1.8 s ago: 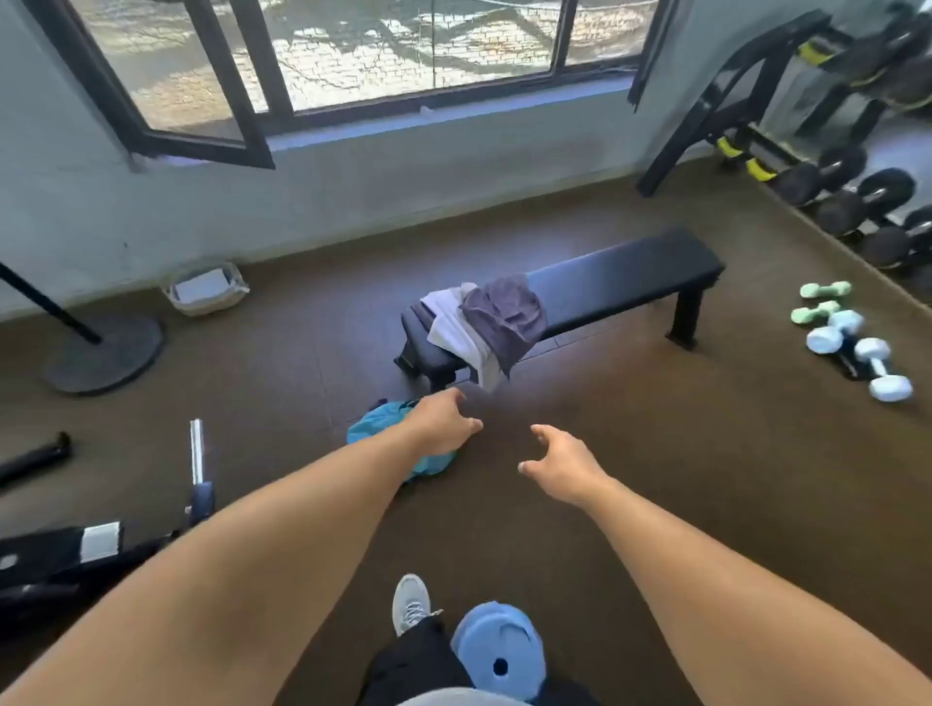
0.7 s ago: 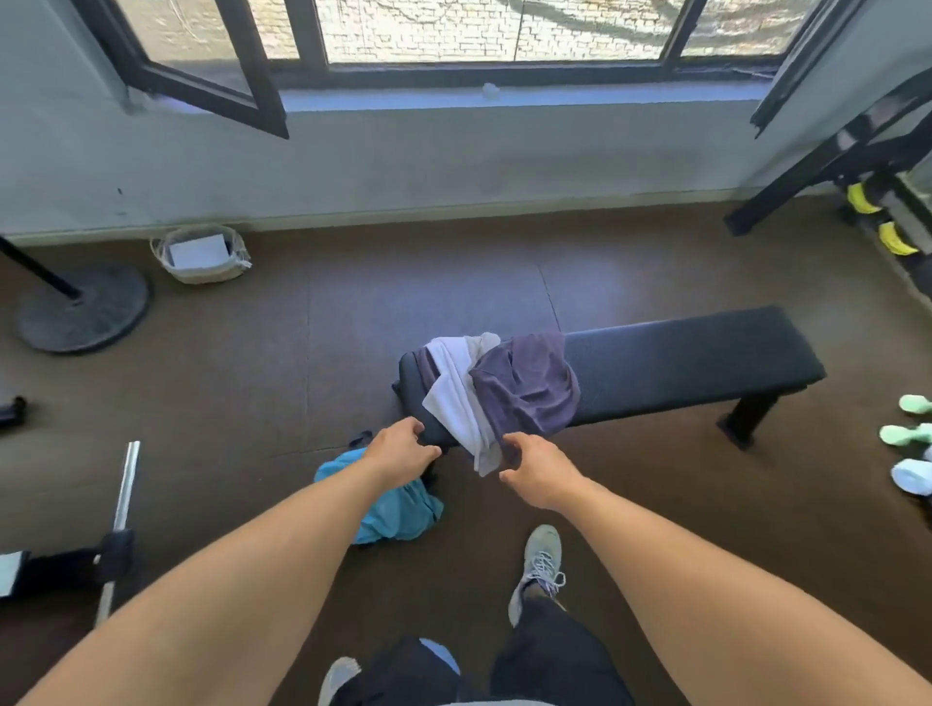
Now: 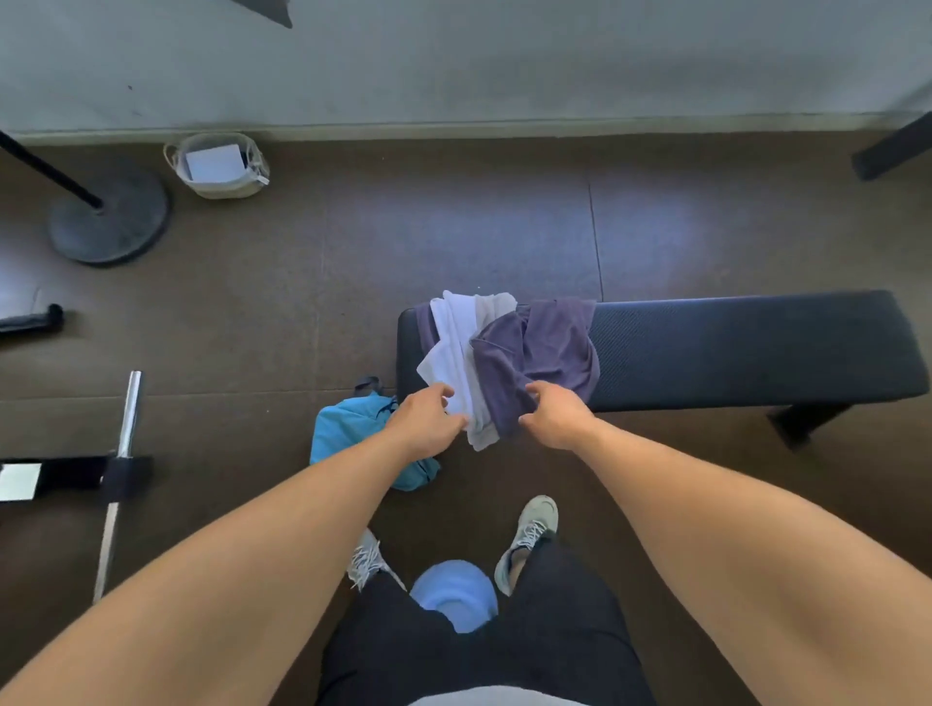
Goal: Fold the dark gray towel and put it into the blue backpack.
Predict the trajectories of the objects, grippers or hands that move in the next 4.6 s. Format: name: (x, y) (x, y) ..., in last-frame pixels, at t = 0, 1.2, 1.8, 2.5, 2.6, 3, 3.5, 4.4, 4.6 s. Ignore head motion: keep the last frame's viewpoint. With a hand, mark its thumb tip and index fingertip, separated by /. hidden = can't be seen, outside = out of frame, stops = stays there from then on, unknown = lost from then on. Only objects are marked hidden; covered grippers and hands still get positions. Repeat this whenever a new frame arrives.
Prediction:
dark gray towel: (536, 355) (552, 375) (534, 455) (416, 419) (426, 406) (434, 410) (422, 417) (386, 438) (396, 441)
left hand: (466, 416)/(450, 391) (475, 377)/(472, 349) (488, 482)/(493, 478) (393, 443)/(397, 426) (389, 438)/(390, 425) (390, 395)/(400, 394) (395, 439)/(399, 417) (377, 413)/(383, 401) (381, 423)/(393, 419)
right hand: (523, 419)/(528, 386) (491, 372)/(494, 369) (495, 463)/(485, 472) (501, 348)/(500, 345) (511, 343)/(511, 340) (427, 392)/(437, 387) (415, 390)/(412, 390) (396, 436)/(376, 429) (380, 429)/(382, 425)

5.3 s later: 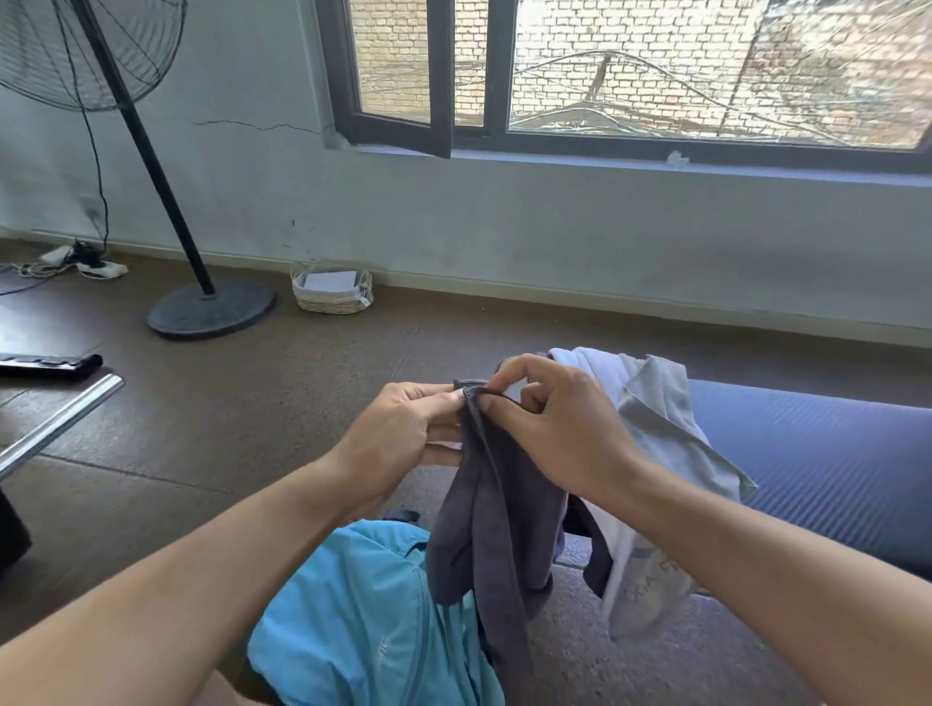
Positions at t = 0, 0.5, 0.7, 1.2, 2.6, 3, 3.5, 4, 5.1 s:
dark gray towel: (495, 524) (498, 530) (498, 527) (415, 481) (466, 523) (434, 517) (444, 606) (484, 525) (471, 489)
left hand: (461, 397)/(494, 407) (475, 398)/(498, 404) (468, 398)/(491, 405) (324, 341)/(342, 356) (366, 407)/(371, 419) (439, 403)/(450, 417) (410, 416)/(417, 438) (461, 404)/(475, 416) (437, 395)/(440, 407)
right hand: (484, 394)/(497, 402) (481, 392)/(496, 401) (479, 393)/(497, 407) (479, 487)/(511, 472) (544, 434)/(540, 417) (479, 451)/(470, 457) (518, 539)/(493, 548) (462, 449)/(465, 443) (510, 444)/(555, 430)

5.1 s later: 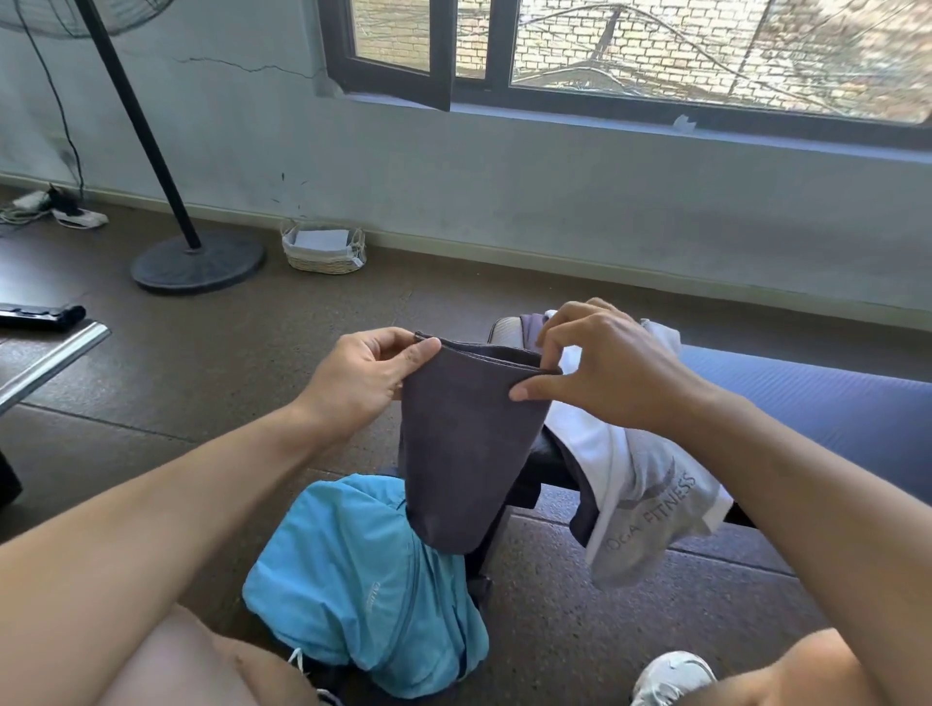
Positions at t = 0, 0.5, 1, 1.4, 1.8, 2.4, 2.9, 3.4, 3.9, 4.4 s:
dark gray towel: (466, 437) (446, 498) (394, 482) (428, 480) (432, 458) (444, 419) (442, 502) (434, 458) (439, 481) (425, 469)
left hand: (435, 345)/(437, 357) (438, 355)/(428, 388) (397, 414)/(438, 386) (429, 422)/(439, 375) (390, 367)/(372, 354) (322, 372)/(337, 365) (481, 394)/(483, 420) (450, 371)/(465, 376) (463, 386)/(480, 383) (471, 416)/(482, 387)
right hand: (507, 393)/(552, 381) (441, 491)/(466, 459) (456, 462)/(452, 406) (438, 505)/(442, 464) (462, 504)/(471, 480) (504, 404)/(519, 381) (464, 426)/(501, 386) (485, 372)/(485, 363) (494, 401)/(506, 377) (505, 359)/(492, 361)

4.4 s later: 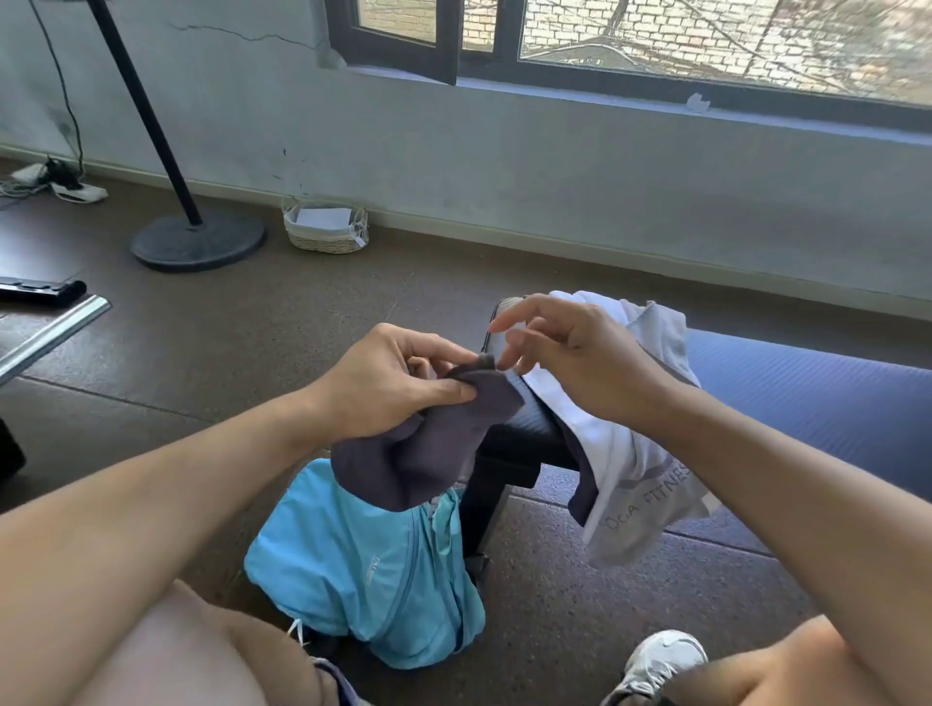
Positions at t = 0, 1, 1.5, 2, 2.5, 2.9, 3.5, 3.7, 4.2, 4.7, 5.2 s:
dark gray towel: (425, 444) (423, 450) (426, 449) (466, 381) (487, 373) (486, 365) (493, 358) (493, 370) (468, 415) (473, 430) (470, 447)
left hand: (472, 392)/(484, 364) (460, 392)/(441, 381) (460, 385)/(441, 380) (416, 330)/(390, 341) (409, 385)/(405, 385) (399, 363)/(387, 369) (381, 340)/(348, 339) (378, 332)/(379, 339) (427, 327)/(399, 346) (461, 350)/(454, 350) (463, 345)/(458, 353)
right hand: (508, 335)/(494, 337) (493, 348)/(497, 343) (475, 375)/(481, 373) (546, 309)/(551, 313) (604, 285)/(596, 285) (601, 271)/(601, 277) (613, 272)/(614, 290) (606, 284)/(599, 296) (534, 311)/(548, 323) (472, 333)/(487, 341) (430, 402)/(467, 350)

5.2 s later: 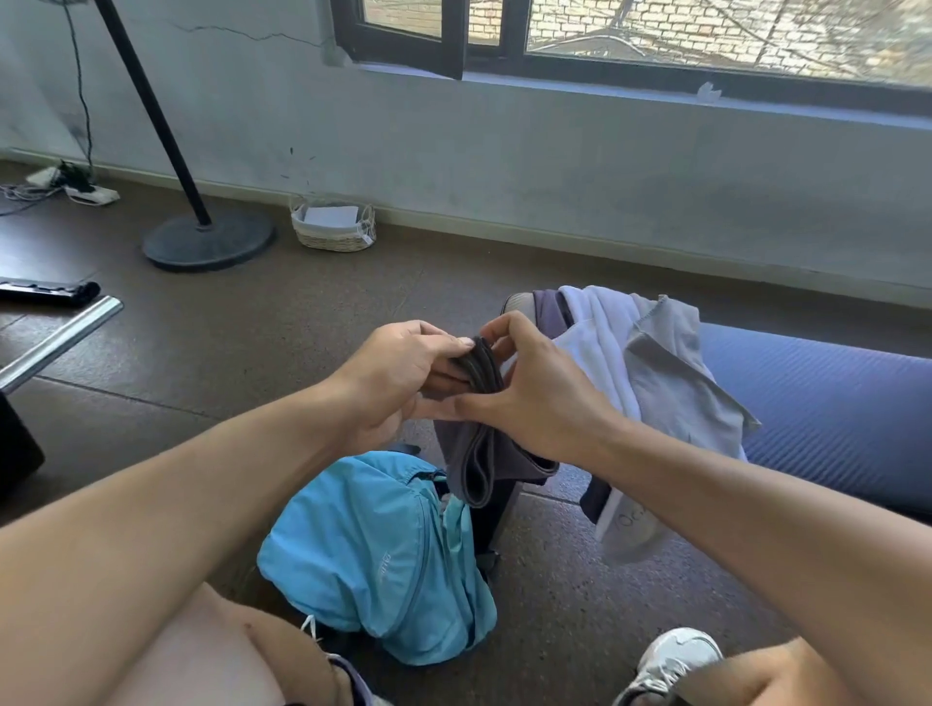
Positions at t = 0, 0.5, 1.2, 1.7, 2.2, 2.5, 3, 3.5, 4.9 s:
dark gray towel: (481, 444) (484, 433) (480, 380) (483, 351) (479, 363) (479, 386) (488, 384) (491, 378) (763, 393)
left hand: (473, 341)/(468, 349) (472, 408)/(456, 388) (446, 336)/(467, 340) (434, 371)/(446, 330) (416, 375)/(444, 349) (429, 382)/(459, 363) (466, 387)/(468, 367) (464, 326)/(472, 341) (666, 402)/(661, 346)
right hand: (441, 398)/(477, 346) (490, 401)/(481, 344) (518, 346)/(505, 360) (541, 364)/(524, 325) (503, 395)/(526, 283) (495, 441)/(476, 303) (508, 394)/(487, 354) (502, 405)/(495, 378) (744, 338)/(761, 296)

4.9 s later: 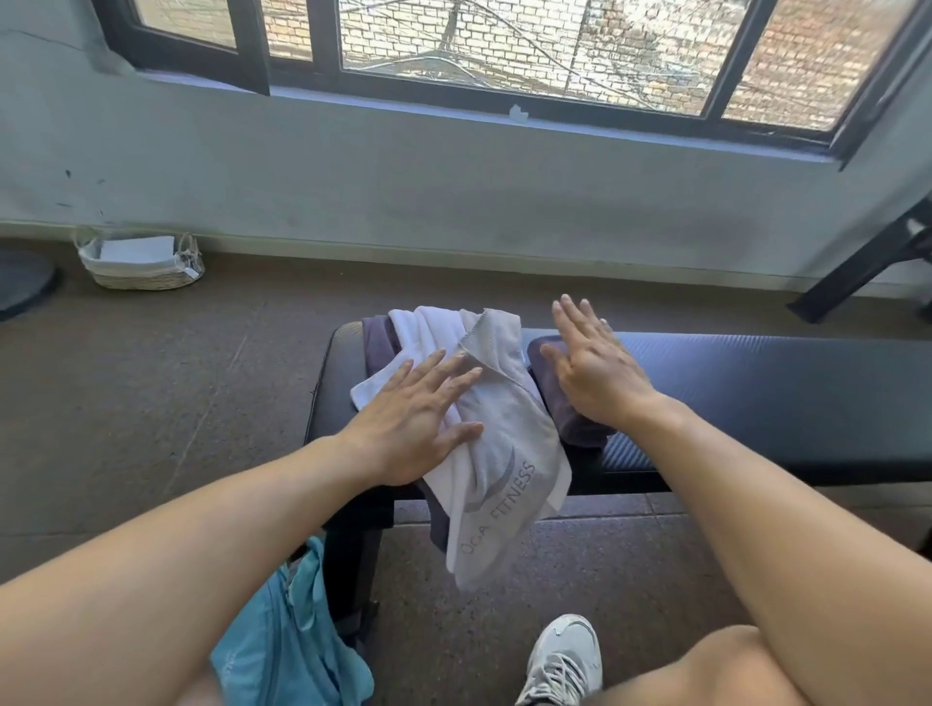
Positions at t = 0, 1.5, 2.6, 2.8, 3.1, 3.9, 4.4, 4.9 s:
dark gray towel: (565, 396) (241, 412) (144, 489) (137, 439) (191, 401) (224, 444) (175, 491) (198, 528)
blue backpack: (288, 640) (288, 640) (118, 669) (97, 655) (101, 612) (122, 564) (150, 572) (28, 584)
left hand: (484, 422)/(479, 364) (220, 473)/(200, 417) (126, 618)/(95, 593) (46, 667)/(13, 666) (8, 607)/outside (64, 473)/(52, 471) (101, 466)/(82, 510) outside
right hand: (550, 344)/(560, 302) (205, 427)/(258, 415) (126, 481)/(152, 478) (121, 434)/(151, 433) (180, 388)/(205, 397) (219, 445)/(246, 426) (219, 490)/(226, 457) (219, 533)/(226, 505)

